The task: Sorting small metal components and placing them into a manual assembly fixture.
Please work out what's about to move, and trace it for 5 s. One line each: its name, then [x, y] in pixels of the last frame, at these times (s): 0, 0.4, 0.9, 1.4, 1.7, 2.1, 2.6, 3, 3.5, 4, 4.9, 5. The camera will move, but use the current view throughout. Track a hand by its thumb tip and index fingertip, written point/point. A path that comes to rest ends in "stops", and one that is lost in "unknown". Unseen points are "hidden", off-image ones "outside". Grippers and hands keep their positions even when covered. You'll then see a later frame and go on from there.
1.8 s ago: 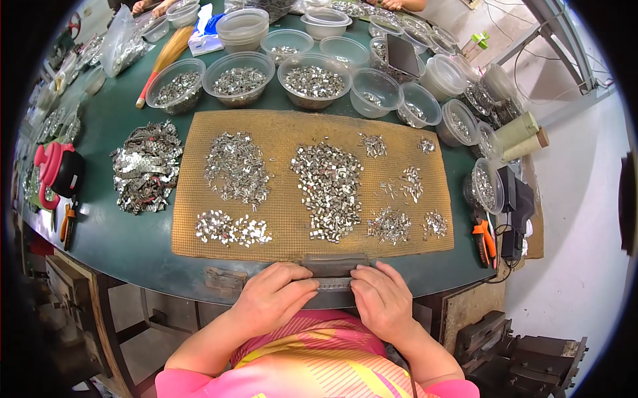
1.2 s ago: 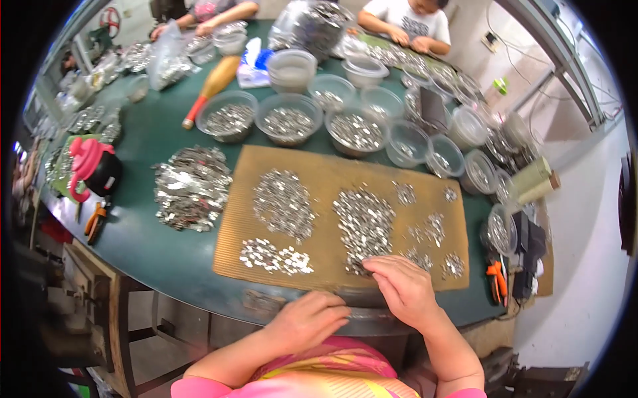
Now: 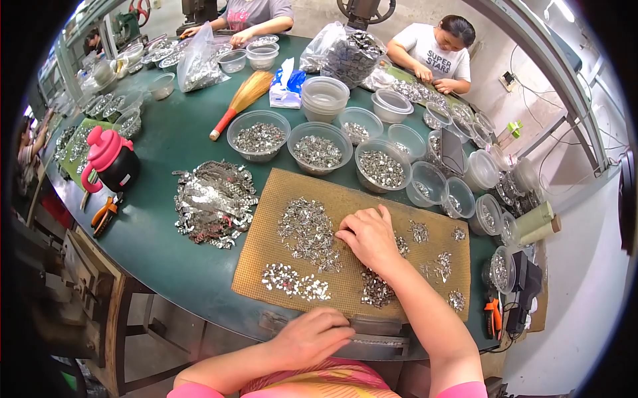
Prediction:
small silver metal link: [337, 234] [344, 232] [396, 292] [388, 338] hidden hidden hidden hidden hidden hidden hidden hidden
small silver metal link: hidden hidden hidden hidden hidden hidden hidden [358, 259] [392, 333] [384, 340] hidden hidden
left hand: [345, 341]/[352, 329] [322, 262]/[332, 245] [328, 241]/[333, 236] [330, 238]/[334, 233] [327, 243]/[330, 236] [331, 260]/[336, 251] [340, 294]/[344, 287] [336, 291]/[350, 278] [342, 293]/[346, 288] [352, 323]/[352, 317] [364, 342]/[374, 339] [361, 344]/[375, 342]
right hand: [338, 234]/[344, 230] [347, 233]/[348, 231] [397, 298]/[399, 294] [389, 342]/[391, 338] [388, 344]/[390, 341] [387, 315]/[384, 306] [351, 252]/[343, 244] [362, 263]/[363, 260] [394, 335]/[396, 332] [385, 342]/[387, 340] [376, 340]/[378, 334] [383, 335]/[384, 330]

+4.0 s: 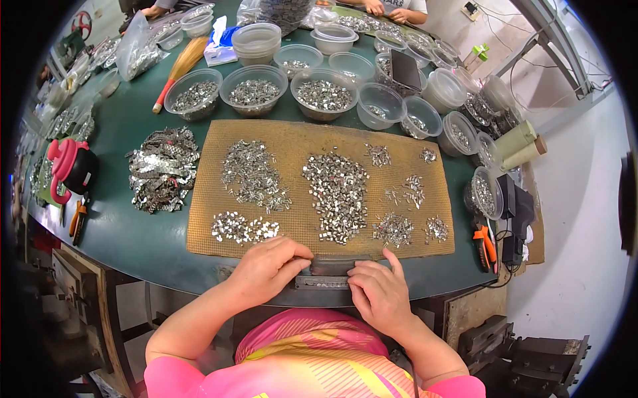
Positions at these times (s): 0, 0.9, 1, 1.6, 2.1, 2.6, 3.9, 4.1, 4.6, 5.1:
left hand: [305, 264]/[304, 257] [321, 286]/[330, 280] [320, 289]/[332, 284] [302, 271]/[307, 261] [300, 270]/[302, 262] [303, 277]/[303, 269] [324, 289]/[326, 281] [326, 288]/[332, 280] [322, 292]/[329, 282] [323, 294]/[326, 280]
right hand: [353, 284]/[353, 281] [337, 281]/[337, 274] [345, 275]/[344, 269] [357, 273]/[357, 268] [347, 284]/[345, 279] [347, 282]/[339, 271] [349, 254]/[351, 248] [352, 281]/[353, 275] [344, 283]/[346, 278] [343, 282]/[339, 273]

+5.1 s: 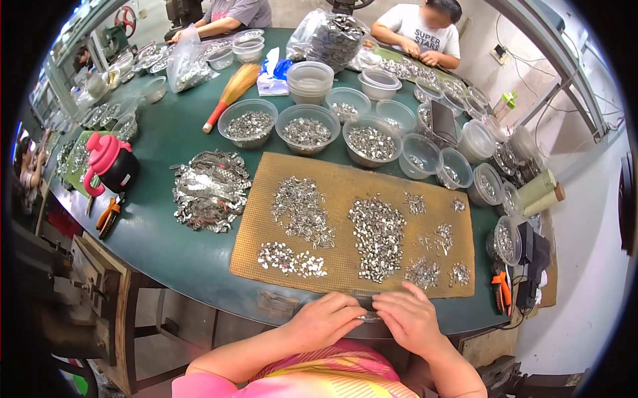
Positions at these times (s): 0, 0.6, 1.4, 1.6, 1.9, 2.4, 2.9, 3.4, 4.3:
small silver metal link: hidden [330, 232] [382, 291] [378, 309] [369, 313] hidden hidden hidden hidden
small silver metal link: hidden hidden hidden hidden [333, 243] [337, 275] [366, 310] [361, 315] hidden
left hand: [359, 324]/[364, 312] [355, 323]/[360, 312] [322, 248]/[323, 243] [325, 247]/[325, 242] [328, 245]/[328, 240] [334, 281]/[332, 273] [359, 315]/[369, 303] [354, 320]/[361, 306] [342, 326]/[368, 314]
right hand: [378, 314]/[376, 306] [332, 235]/[334, 231] [385, 294]/[386, 289] [381, 312]/[382, 306] [373, 317]/[372, 313] [375, 323]/[374, 311] [375, 318]/[375, 311] [372, 319]/[373, 312] [401, 323]/[403, 305]

